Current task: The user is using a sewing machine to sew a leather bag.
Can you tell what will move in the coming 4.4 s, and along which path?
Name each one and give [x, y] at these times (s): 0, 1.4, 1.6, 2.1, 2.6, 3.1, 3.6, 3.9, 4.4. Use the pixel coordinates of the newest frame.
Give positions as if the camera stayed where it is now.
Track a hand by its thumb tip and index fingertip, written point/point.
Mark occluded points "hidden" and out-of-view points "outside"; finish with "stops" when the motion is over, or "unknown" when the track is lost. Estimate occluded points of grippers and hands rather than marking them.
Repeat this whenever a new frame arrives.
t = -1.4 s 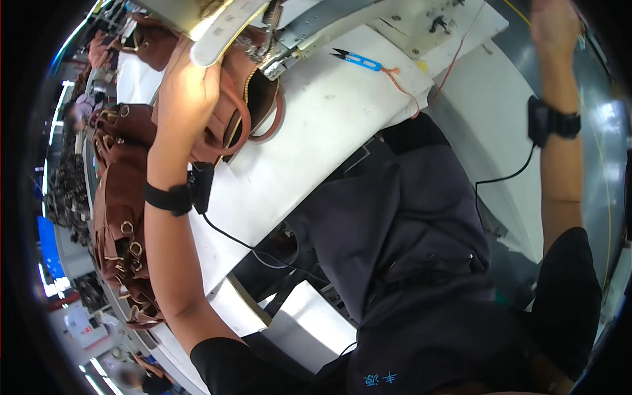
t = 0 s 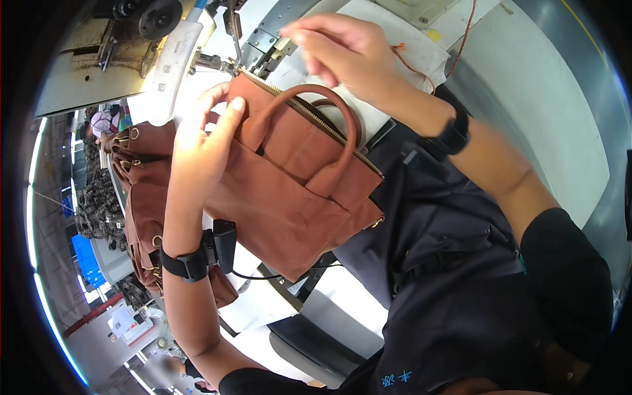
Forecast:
brown leather handbag: [288, 183] [292, 180] [294, 178] [286, 176] [279, 170] [280, 167] [279, 164] [264, 169] [269, 167]
left hand: [235, 101]/[233, 90] [245, 95]/[234, 84] [249, 95]/[234, 83] [247, 98]/[229, 80] [234, 92]/[220, 78] [208, 113]/[197, 96] [342, 194]/[330, 176] [337, 175]/[318, 164] [319, 174]/[320, 172]
right hand: [295, 48]/[281, 49] [268, 110]/[280, 111] [273, 109]/[275, 109] [282, 120]/[271, 108] [278, 104]/[266, 94] [284, 109]/[277, 108] [342, 144]/[339, 153] [327, 158]/[336, 168] [319, 158]/[323, 172]

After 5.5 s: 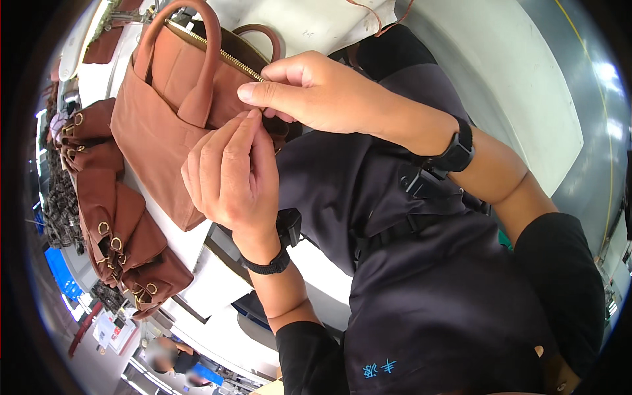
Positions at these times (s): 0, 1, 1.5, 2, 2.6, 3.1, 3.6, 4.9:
brown leather handbag: [183, 118] [182, 114] [206, 119] [191, 119] [157, 93] [150, 87] [145, 87] [133, 82]
left hand: [254, 123]/[258, 116] [249, 139]/[244, 126] [190, 57]/[170, 40] [160, 112]/[162, 72] [217, 96]/[181, 59] [215, 86]/[177, 54] [220, 88]/[181, 52] [190, 61]/[170, 36]
right hand: [240, 94]/[270, 117] [243, 96]/[270, 118] [246, 89]/[275, 112] [234, 97]/[263, 122] [238, 103]/[254, 138] [237, 107]/[241, 128] [242, 107]/[245, 129] [198, 59]/[209, 81]

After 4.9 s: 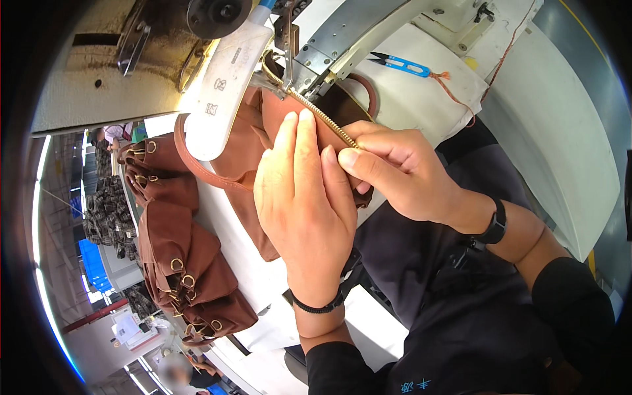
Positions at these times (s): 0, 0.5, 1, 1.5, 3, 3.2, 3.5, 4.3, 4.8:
brown leather handbag: [262, 158] [249, 152] [238, 154] [250, 146] [237, 154] [231, 153] [230, 148] [242, 140] [231, 149]
left hand: [327, 151]/[303, 117] [306, 129]/[297, 115] [293, 127]/[284, 108] [320, 145]/[299, 121] [300, 124]/[296, 118] [294, 121]/[289, 113] [288, 113]/[284, 106] [282, 110]/[278, 100] [278, 108]/[276, 97]
right hand: [346, 159]/[349, 178] [319, 130]/[332, 156] [301, 109]/[313, 139] [290, 109]/[303, 131] [300, 108]/[313, 128] [298, 110]/[312, 129] [303, 92]/[310, 104] [283, 72]/[292, 87] [281, 75]/[289, 85]

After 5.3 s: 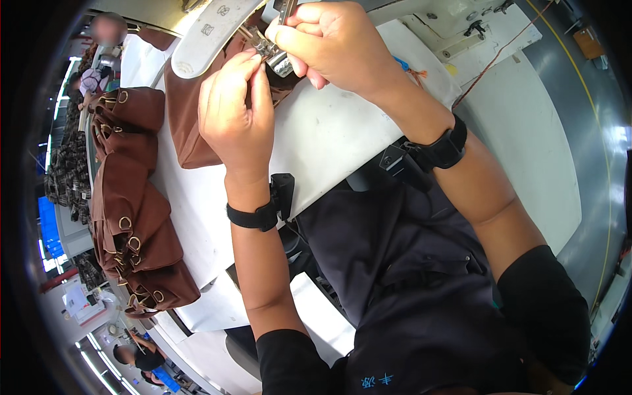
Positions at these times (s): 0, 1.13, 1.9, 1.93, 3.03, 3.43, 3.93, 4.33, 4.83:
brown leather handbag: [197, 104] [207, 92] [291, 161] [291, 161] [293, 174] [296, 175] [299, 170] [301, 161] [303, 163]
left hand: [258, 66]/[257, 56] [251, 88]/[241, 70] [258, 127]/[246, 113] [245, 103]/[232, 87] [258, 89]/[257, 83] [268, 89]/[266, 85] [273, 85]/[272, 84] [268, 72]/[269, 81] [259, 75]/[252, 88]
right hand: [274, 30]/[287, 52] [274, 31]/[277, 49] [273, 33]/[280, 54] [273, 34]/[275, 50] [298, 85]/[276, 86] [298, 82]/[278, 83] [304, 76]/[278, 74] [297, 57]/[289, 68] [291, 63]/[282, 73]

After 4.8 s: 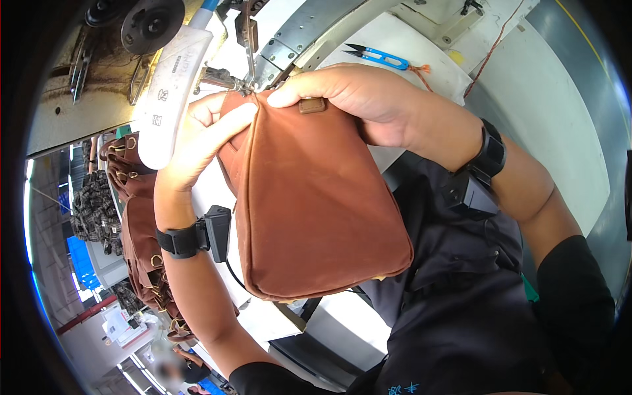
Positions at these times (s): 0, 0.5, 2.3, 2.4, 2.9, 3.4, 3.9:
brown leather handbag: [311, 193] [316, 195] [303, 182] [302, 180] [302, 181] [305, 179] [301, 185]
left hand: [250, 109]/[248, 122] [255, 115]/[247, 123] [252, 105]/[232, 117] [252, 106]/[233, 114] [250, 106]/[232, 113] [253, 104]/[232, 115] [249, 108]/[231, 107]
right hand: [273, 98]/[269, 107] [269, 108]/[264, 121] [274, 61]/[296, 66] [274, 64]/[297, 71] [264, 63]/[271, 85] [263, 61]/[282, 85] [264, 49]/[257, 74]

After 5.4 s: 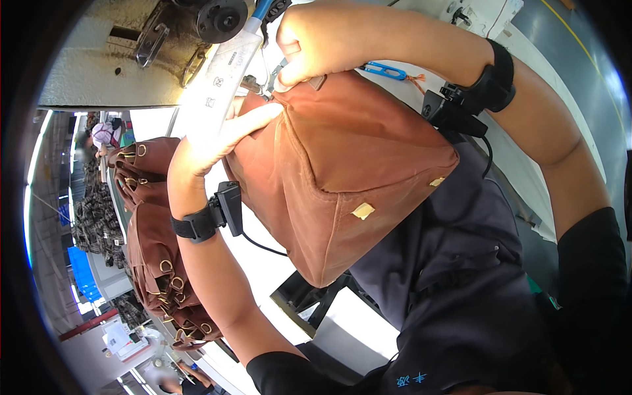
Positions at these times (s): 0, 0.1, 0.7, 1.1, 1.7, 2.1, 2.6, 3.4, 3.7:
left hand: [265, 115]/[251, 126] [263, 115]/[248, 122] [270, 109]/[261, 125] [264, 112]/[254, 126] [273, 104]/[258, 111] [272, 110]/[256, 114] [273, 109]/[256, 107] [269, 111]/[250, 113] [263, 112]/[244, 93]
right hand: [285, 84]/[301, 66] [285, 80]/[281, 62] [262, 81]/[263, 72] [283, 85]/[306, 68] [289, 85]/[313, 64] [288, 87]/[309, 65] [289, 83]/[314, 66] [279, 87]/[279, 70] [290, 84]/[314, 68]

